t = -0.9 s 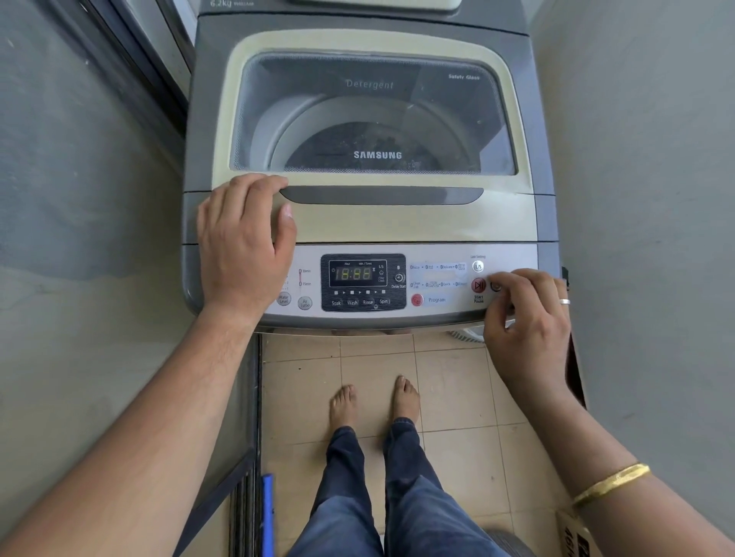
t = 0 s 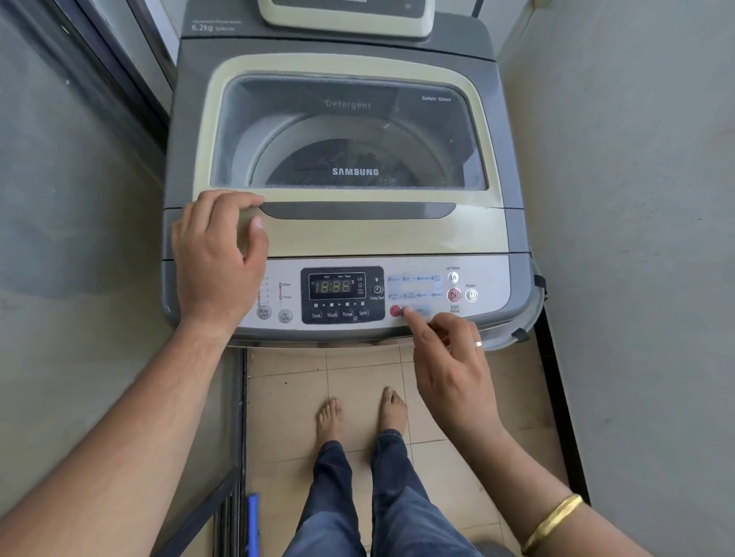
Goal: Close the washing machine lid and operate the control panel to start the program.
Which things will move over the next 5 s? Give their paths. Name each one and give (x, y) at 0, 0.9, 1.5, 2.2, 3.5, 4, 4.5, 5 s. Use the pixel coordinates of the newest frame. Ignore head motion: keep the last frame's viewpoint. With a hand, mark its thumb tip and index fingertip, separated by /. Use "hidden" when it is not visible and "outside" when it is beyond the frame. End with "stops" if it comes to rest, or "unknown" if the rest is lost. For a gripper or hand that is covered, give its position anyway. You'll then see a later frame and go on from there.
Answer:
left hand: (249, 219)/(254, 203) (246, 219)/(255, 201) (234, 216)/(254, 201) (235, 217)/(254, 200) (236, 220)/(252, 202) stops
right hand: (434, 337)/(419, 307) (434, 344)/(412, 310) (309, 355)/(272, 315) (302, 359)/(271, 309) (416, 337)/(421, 297) (428, 334)/(463, 295) stops

